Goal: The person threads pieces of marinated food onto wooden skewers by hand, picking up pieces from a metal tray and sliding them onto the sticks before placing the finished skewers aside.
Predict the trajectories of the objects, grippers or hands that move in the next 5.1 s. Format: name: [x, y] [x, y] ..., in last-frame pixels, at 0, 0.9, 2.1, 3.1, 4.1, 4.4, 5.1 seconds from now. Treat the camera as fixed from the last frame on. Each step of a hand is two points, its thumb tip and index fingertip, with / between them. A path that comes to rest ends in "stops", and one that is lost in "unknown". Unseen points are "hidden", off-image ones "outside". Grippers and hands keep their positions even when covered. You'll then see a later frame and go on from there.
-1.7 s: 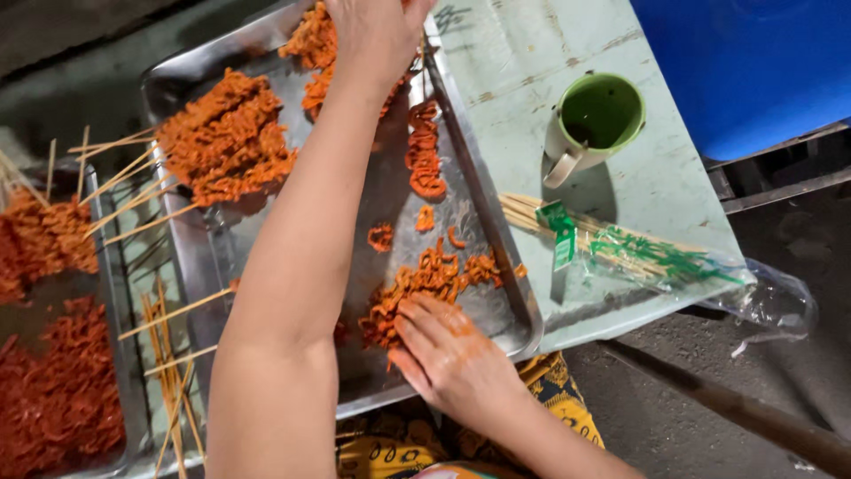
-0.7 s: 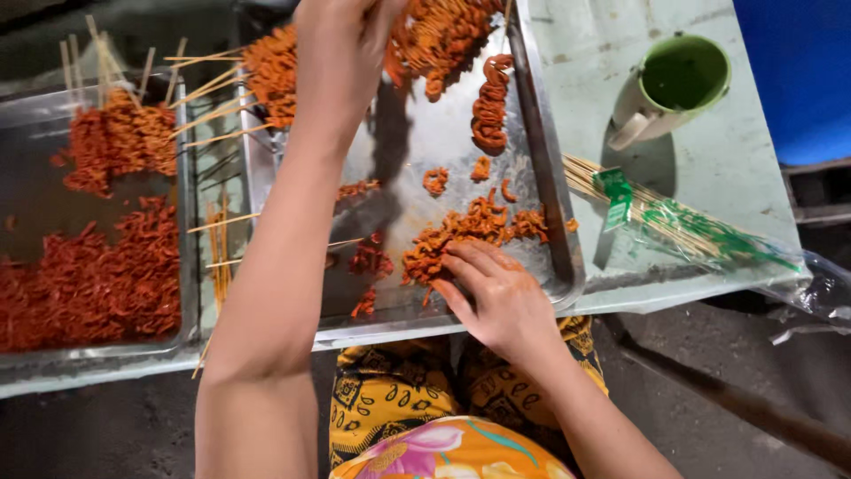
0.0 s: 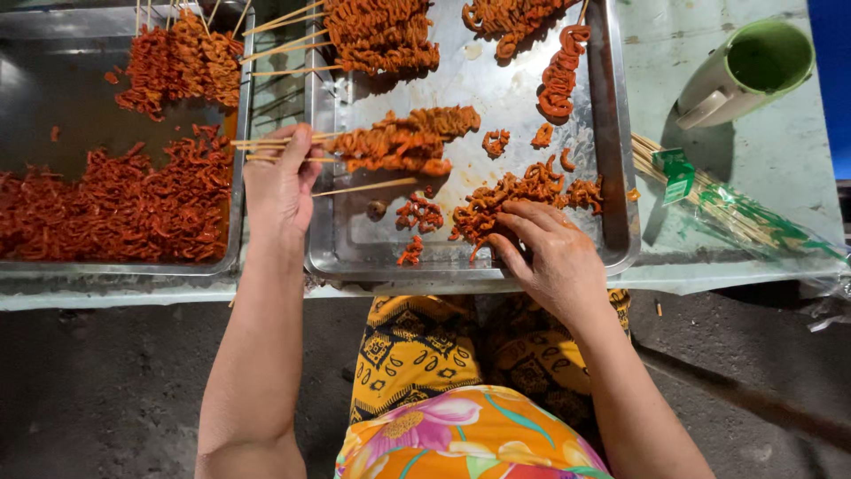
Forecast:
bunch of marinated food skewers: [399, 140] [445, 142] [445, 142] hidden hidden hidden hidden
bunch of marinated food skewers: [516, 16] [516, 16] hidden [410, 124] stops
red marinated food skewer: [561, 73] [561, 73] hidden [437, 193] [437, 193] [437, 193] [423, 193]
left hand: [304, 131]/[301, 129] [502, 26]/[503, 5] unknown
right hand: [495, 240]/[504, 217] [505, 250]/[517, 230] [502, 260]/[510, 236] [501, 241]/[510, 219] stops

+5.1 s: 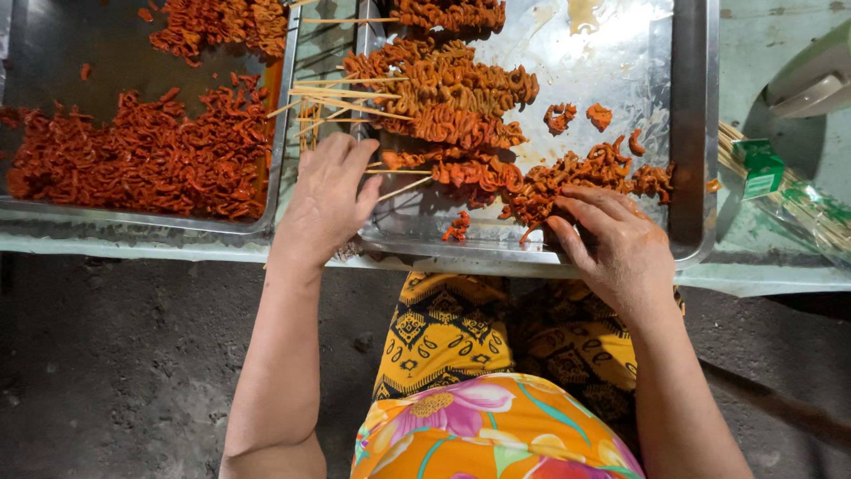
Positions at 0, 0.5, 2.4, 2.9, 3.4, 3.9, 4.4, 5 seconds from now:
red marinated food skewer: [476, 174] [495, 193] hidden hidden hidden hidden hidden hidden
orange marinated food skewer: [432, 157] [432, 157] [432, 157] [432, 157] [432, 157] [475, 181] [447, 170] outside
left hand: [378, 177]/[374, 156] [377, 188]/[376, 182] unknown
right hand: [554, 223]/[564, 203] [554, 222]/[564, 203] [564, 228]/[580, 209] [557, 254]/[572, 220] [562, 241]/[577, 219] [567, 234]/[576, 218] [560, 213]/[567, 197] [560, 215]/[564, 198]

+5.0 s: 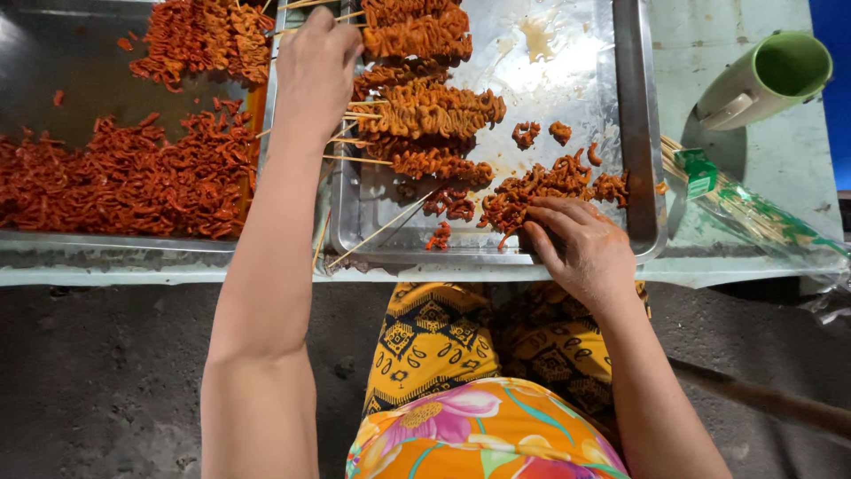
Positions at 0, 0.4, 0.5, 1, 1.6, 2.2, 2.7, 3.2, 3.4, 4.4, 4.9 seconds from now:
light orange coiled food skewer: [445, 102] [445, 102] [445, 102] [445, 102] [460, 133] [520, 158] [528, 166] [534, 174] [541, 178] [545, 182] [546, 185]
left hand: [358, 48]/[352, 44] [349, 44]/[357, 29] [354, 65]/[357, 55] [356, 142]/[362, 125] [382, 162]/[377, 159] [431, 206]/[431, 191] [442, 213]/[444, 196] [452, 219]/[453, 205] [454, 222]/[458, 208] [461, 226]/[464, 212] [471, 227]/[474, 214]
right hand: [531, 228]/[533, 212] [532, 225]/[535, 210] [533, 226]/[536, 210] [534, 227]/[537, 211] [537, 224]/[537, 206] [536, 186]/[531, 174] [525, 201]/[521, 191] [533, 201]/[528, 198] [537, 200]/[522, 200] [554, 185]/[557, 169] [552, 184]/[554, 170]

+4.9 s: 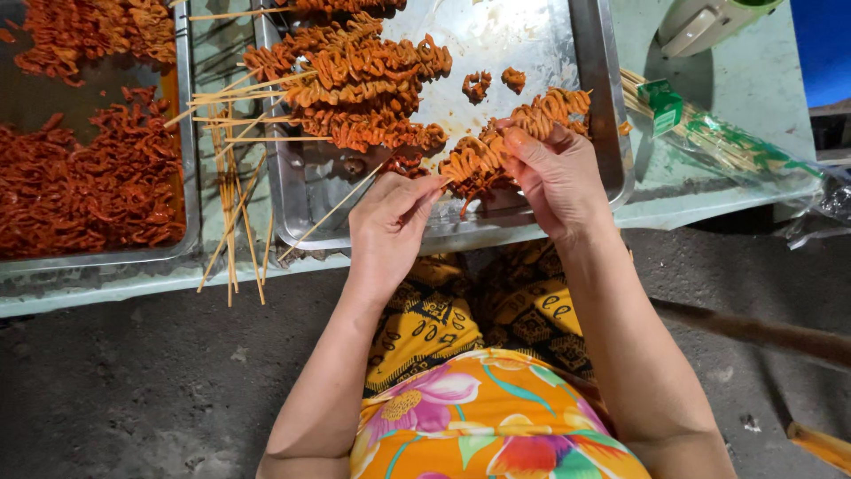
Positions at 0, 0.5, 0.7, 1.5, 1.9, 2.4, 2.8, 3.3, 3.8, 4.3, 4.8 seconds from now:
light orange coiled food skewer: [513, 137] [507, 131] [508, 134] [506, 140] [498, 144] [495, 143] [482, 138] [484, 150] stops
left hand: [435, 192]/[437, 178] [435, 189]/[434, 174] [434, 190]/[435, 175] [433, 196]/[437, 177] [431, 193]/[433, 176] [431, 192]/[432, 176] [416, 192]/[416, 178] [419, 197]/[420, 181] [421, 197]/[421, 182] stops
right hand: [516, 134]/[516, 119] [540, 124]/[523, 108] [541, 115]/[541, 112] [594, 89]/[561, 83] [567, 105]/[558, 92] [554, 109]/[543, 98] [576, 109]/[579, 80] [575, 106]/[565, 88] [574, 109]/[571, 101] [572, 113]/[569, 107] [559, 119]/[561, 117]

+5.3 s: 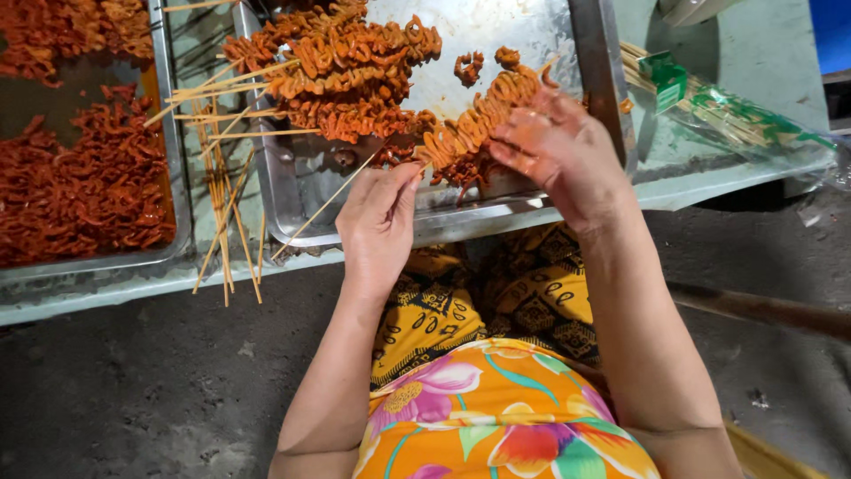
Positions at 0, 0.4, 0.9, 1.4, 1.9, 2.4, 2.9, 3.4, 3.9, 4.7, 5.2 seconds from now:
light orange coiled food skewer: [479, 120] [500, 117] [433, 85] [440, 95] [452, 107] [470, 127] [467, 129] [478, 137] [481, 139] [474, 128] [461, 127]
strip of marinated food: hidden hidden hidden [494, 119] [532, 100] [540, 95] [533, 112] [548, 93] [536, 94] [539, 90] [530, 76]
left hand: [415, 178]/[412, 166] [428, 180]/[425, 168] [381, 165]/[377, 156] [385, 169]/[379, 161] [388, 174]/[382, 165] [399, 183]/[397, 171] [401, 183]/[397, 171] [406, 186]/[405, 175] [411, 189]/[410, 173] [403, 184]/[400, 172] [396, 185]/[391, 172]
right hand: [525, 128]/[531, 94] [451, 175]/[451, 119] [557, 110]/[572, 73] [497, 140]/[482, 122] [552, 91]/[549, 86] [547, 87]/[541, 80] [534, 109]/[545, 73] [563, 88]/[558, 62] [550, 94]/[554, 68] [539, 105]/[542, 68] [567, 96]/[557, 81]

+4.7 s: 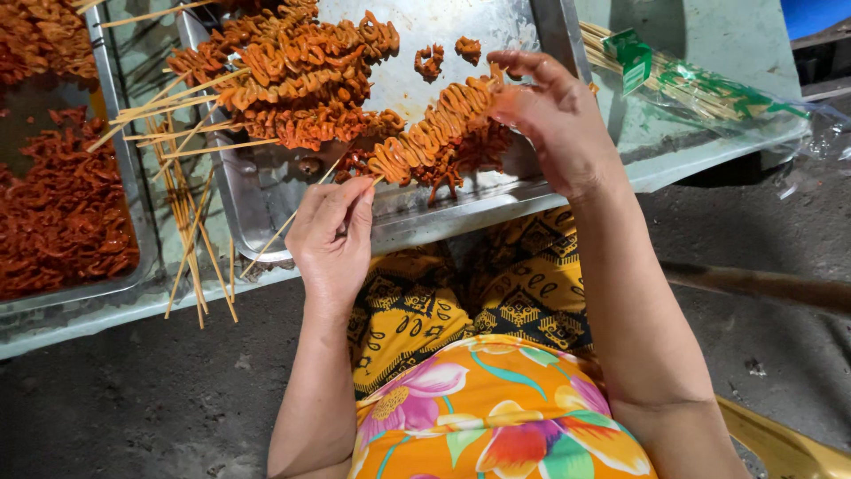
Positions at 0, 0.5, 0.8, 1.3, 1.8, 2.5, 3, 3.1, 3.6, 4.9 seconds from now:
light orange coiled food skewer: [436, 128] [422, 128] [435, 134] [440, 137] [439, 137] [440, 135] [440, 130] [438, 128] [427, 124] [376, 110]
strip of marinated food: [500, 82] [488, 69] [509, 88] [507, 90] [496, 91] [499, 94] [497, 87] [493, 85] [473, 79] [412, 60]
left hand: [368, 191]/[363, 179] [362, 192]/[354, 180] [368, 194]/[360, 182] [373, 196]/[367, 184] [371, 198]/[368, 183] [372, 197]/[366, 182] [374, 195]/[368, 182] [372, 194]/[366, 183] [366, 194]/[360, 184] [329, 191]/[322, 181]
right hand: [500, 98]/[501, 58] [528, 87]/[517, 71] [537, 74]/[529, 66] [528, 80]/[522, 69] [509, 91]/[505, 77] [518, 90]/[512, 79] [526, 86]/[514, 81] [518, 93]/[509, 78] [496, 111]/[493, 88] [429, 166]/[411, 154]

